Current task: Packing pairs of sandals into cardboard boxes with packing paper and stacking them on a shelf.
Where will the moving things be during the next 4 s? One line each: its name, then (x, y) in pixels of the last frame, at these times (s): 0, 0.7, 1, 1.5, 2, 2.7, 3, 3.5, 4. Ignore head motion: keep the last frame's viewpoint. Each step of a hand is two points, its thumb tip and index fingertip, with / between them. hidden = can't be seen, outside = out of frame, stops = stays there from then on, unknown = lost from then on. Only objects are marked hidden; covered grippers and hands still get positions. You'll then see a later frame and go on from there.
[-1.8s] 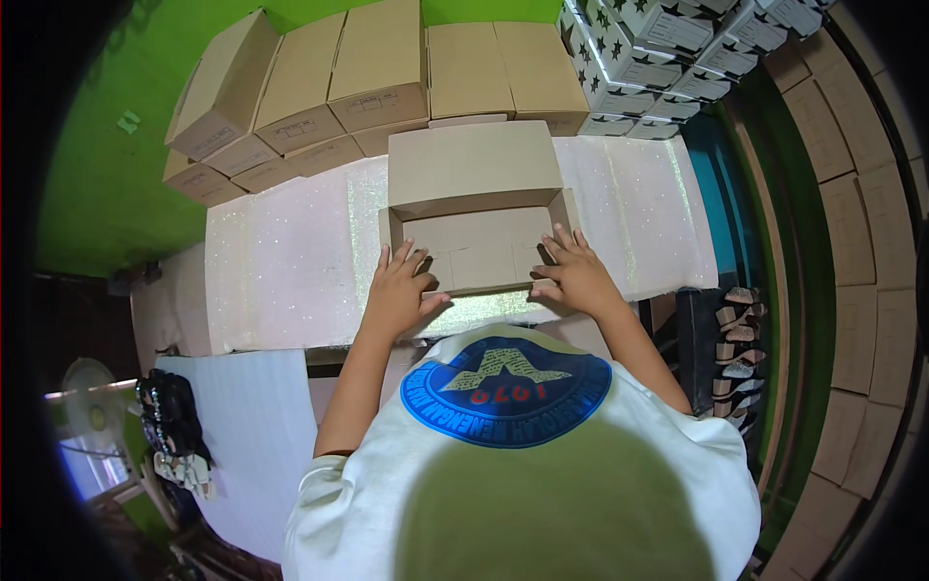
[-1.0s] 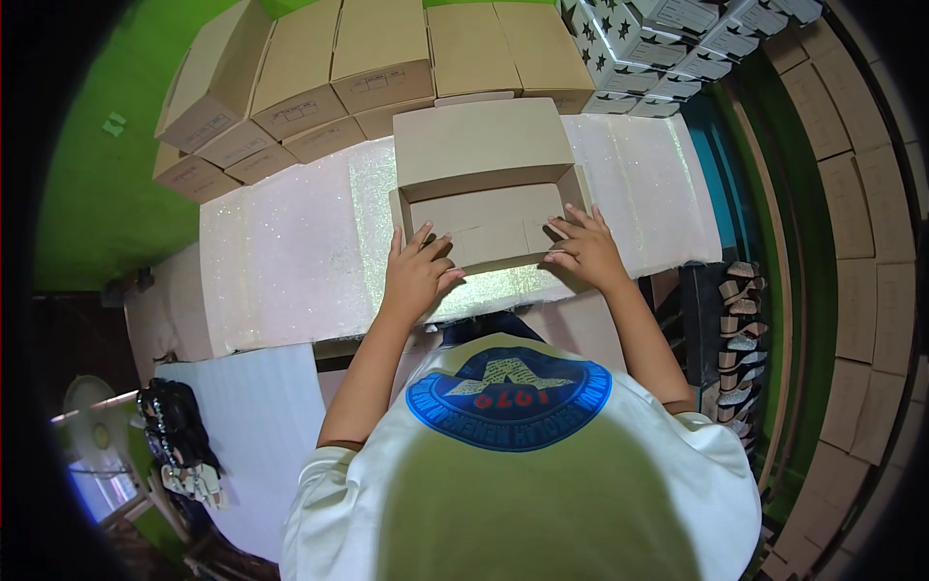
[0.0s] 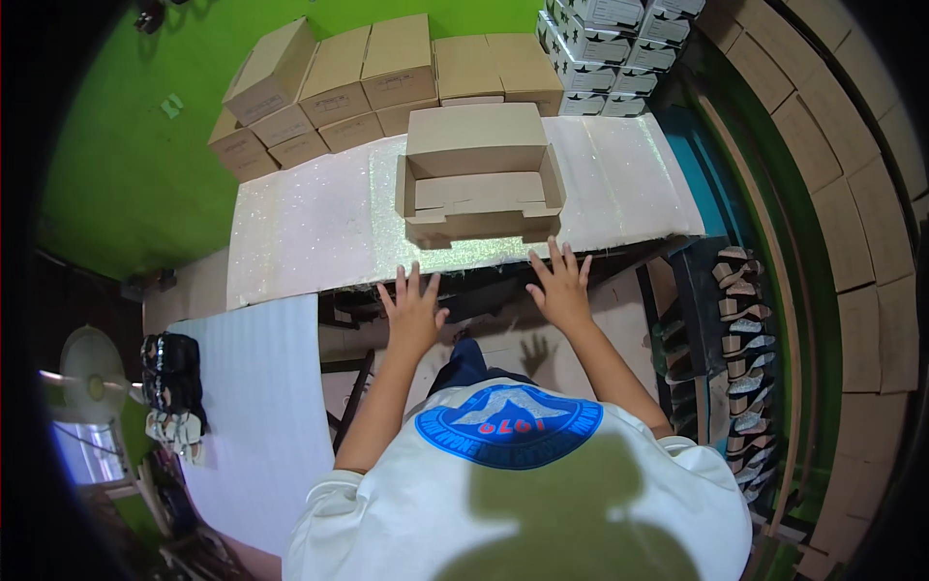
left hand: (444, 313)/(436, 275) (450, 415)/(443, 384) (441, 466)/(433, 439) (448, 522)/(440, 501) (383, 540)/(374, 522) (265, 518)/(253, 500) (203, 474)/(187, 457) (169, 419)/(161, 395) (170, 419)/(162, 396)
right hand: (532, 289)/(533, 252) (495, 412)/(493, 379) (482, 462)/(476, 434) (486, 509)/(486, 489) (421, 531)/(416, 515) (294, 507)/(281, 485) (244, 473)/(239, 445) (212, 420)/(229, 391) (215, 430)/(224, 402)

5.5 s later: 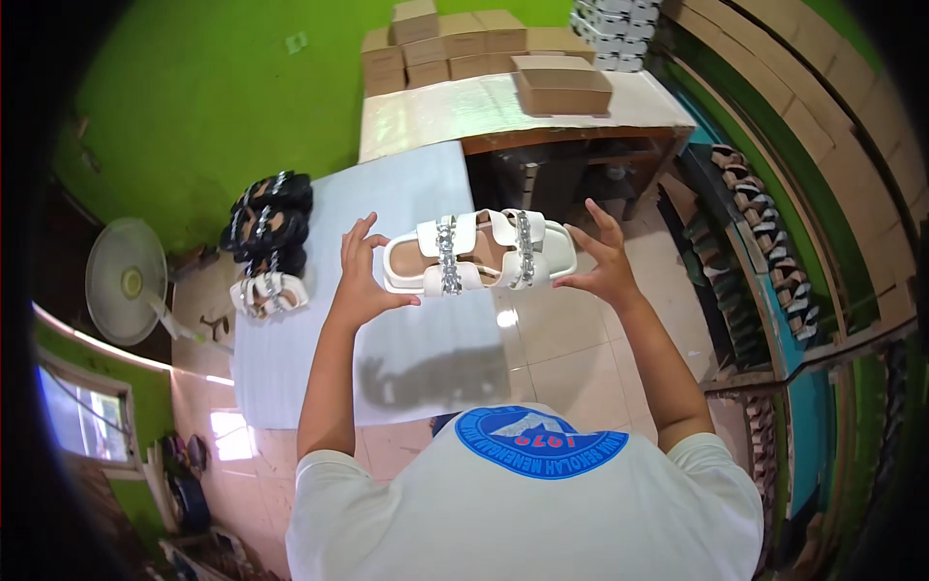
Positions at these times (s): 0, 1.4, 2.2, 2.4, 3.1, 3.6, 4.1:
pair of white jeweled sandals: (479, 253) (621, 82) (578, 66) stops
left hand: (417, 304)/(384, 243) (565, 123)/(552, 87) (532, 102)/(519, 81) (533, 104)/(509, 78) (538, 110)/(522, 95) (538, 115)/(521, 102) (520, 88)/(505, 85)
right hand: (553, 287)/(563, 231) (645, 131)/(647, 103) (600, 102)/(597, 84) (602, 107)/(604, 85) (600, 110)/(600, 99) (601, 113)/(601, 103) (594, 91)/(594, 80)

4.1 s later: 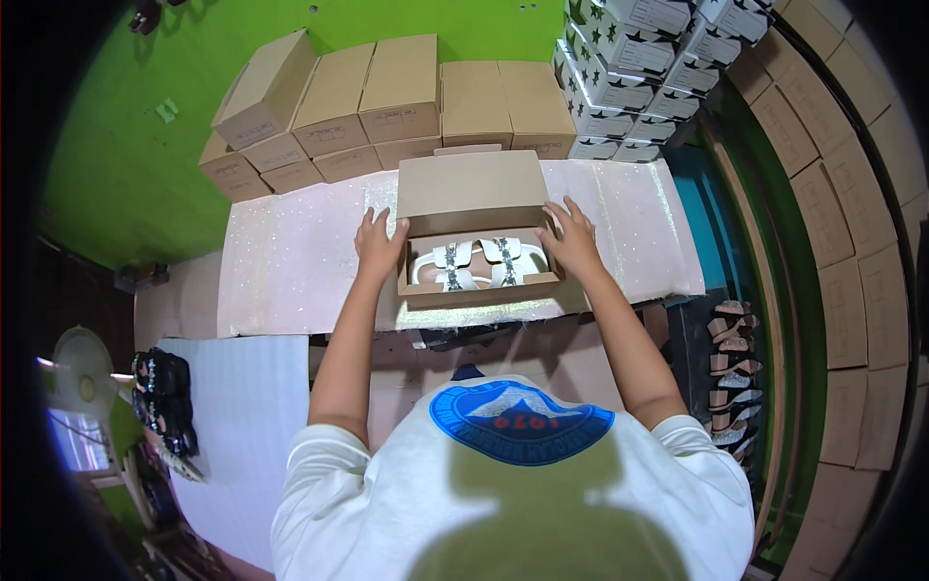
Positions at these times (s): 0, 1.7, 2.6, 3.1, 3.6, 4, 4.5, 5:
brown cardboard shoebox: (476, 250) (479, 254) (481, 276) (476, 251) (478, 236) (478, 239) (486, 253) (518, 295)
left hand: (409, 223)/(391, 208) (458, 290)/(442, 253) (426, 284)/(402, 256) (428, 234)/(405, 208) (462, 269)/(424, 196) unknown
right hand: (538, 234)/(548, 205) (497, 288)/(492, 263) (543, 271)/(551, 250) (525, 226)/(517, 201) (495, 257)/(498, 198) (495, 265)/(498, 201) (530, 265)/(499, 216) (544, 296)/(521, 268)

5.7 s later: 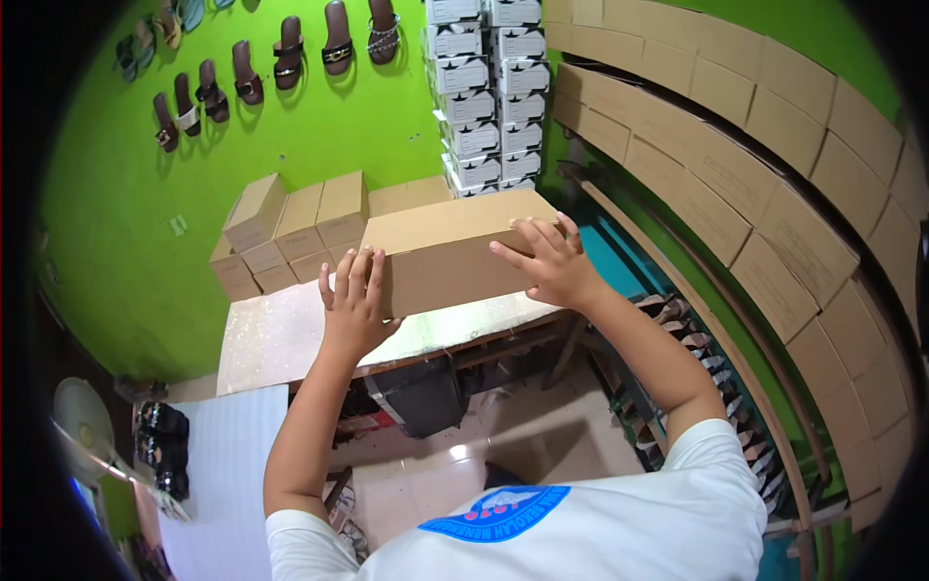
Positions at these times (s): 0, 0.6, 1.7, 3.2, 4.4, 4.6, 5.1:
brown cardboard shoebox: (457, 254) (638, 152) (884, 103) (874, 92) hidden hidden hidden
left hand: (395, 316)/(379, 250) (515, 230)/(457, 83) unknown
right hand: (532, 281)/(495, 247) (737, 188)/(731, 123) unknown

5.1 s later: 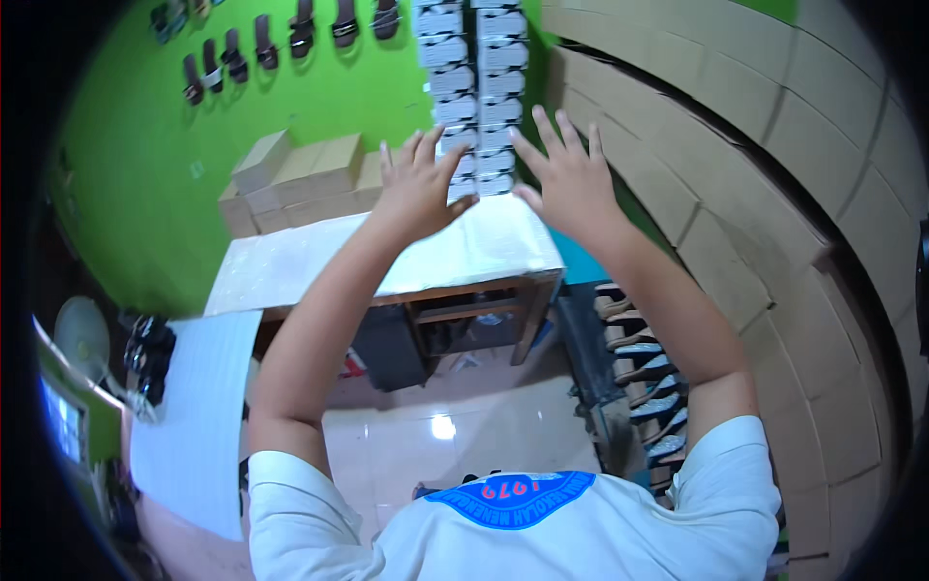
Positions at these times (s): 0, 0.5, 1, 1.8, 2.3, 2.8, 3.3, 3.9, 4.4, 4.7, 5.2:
brown cardboard shoebox: (337, 166) (337, 166) (337, 166) (337, 166) (339, 165) (338, 194) (352, 231) (352, 243) (355, 252) stops
left hand: (471, 199)/(462, 145) (326, 330)/(309, 296) (341, 319)/(332, 294) (329, 202)/(315, 189) (331, 196)/(316, 186) (326, 220)/(313, 219) (336, 262)/(329, 249) (339, 271)/(329, 254) (346, 279)/(329, 259) (329, 270)/(319, 250) (321, 264)/(314, 255)
right hand: (521, 186)/(516, 132) (406, 305)/(408, 262) (391, 292)/(394, 258) (346, 206)/(348, 180) (342, 197)/(356, 175) (353, 220)/(367, 203) (370, 259)/(380, 243) (341, 266)/(336, 256) (369, 231)/(372, 216) (382, 229)/(397, 216) (392, 255)/(411, 236)

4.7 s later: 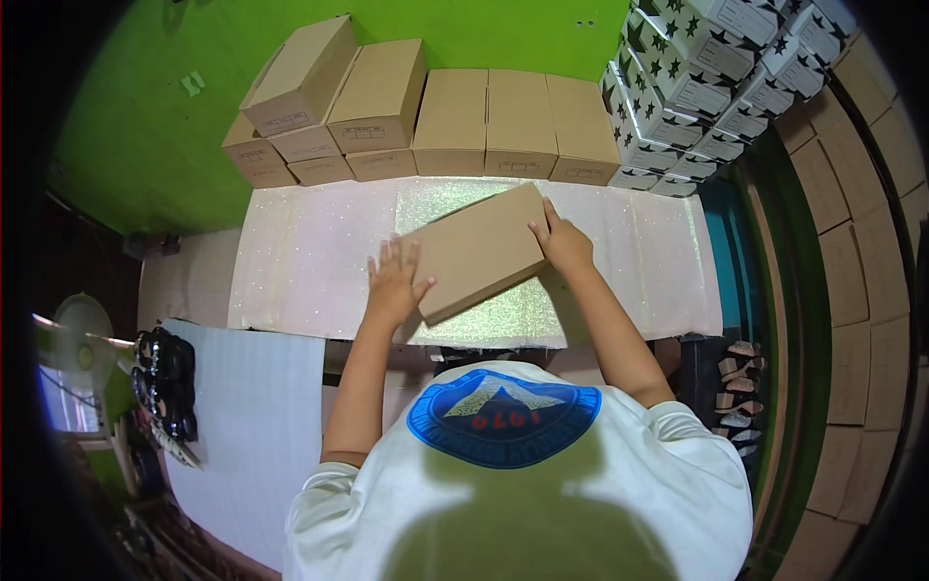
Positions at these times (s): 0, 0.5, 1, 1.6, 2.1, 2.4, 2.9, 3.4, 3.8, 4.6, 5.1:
brown cardboard shoebox: (473, 253) (489, 266) (489, 260) (488, 258) (489, 260) (489, 275) (488, 267) (488, 260) (482, 264) (480, 267) (489, 247)
left hand: (435, 284)/(414, 243) (423, 276)/(406, 251) (432, 301)/(398, 250) (455, 298)/(450, 241) (452, 300)/(443, 245) (450, 317)/(443, 263) (444, 306)/(438, 254) (416, 292)/(400, 270) (393, 265)/(385, 248) (437, 305)/(428, 278) (461, 300)/(440, 264)
right hand: (528, 227)/(546, 203) (546, 283)/(567, 245) (547, 294)/(576, 243) (516, 296)/(515, 243) (528, 298)/(531, 243) (534, 312)/(534, 261) (539, 303)/(536, 254) (553, 292)/(569, 259) (576, 261)/(578, 244) (539, 271)/(553, 237) (519, 274)/(538, 251)

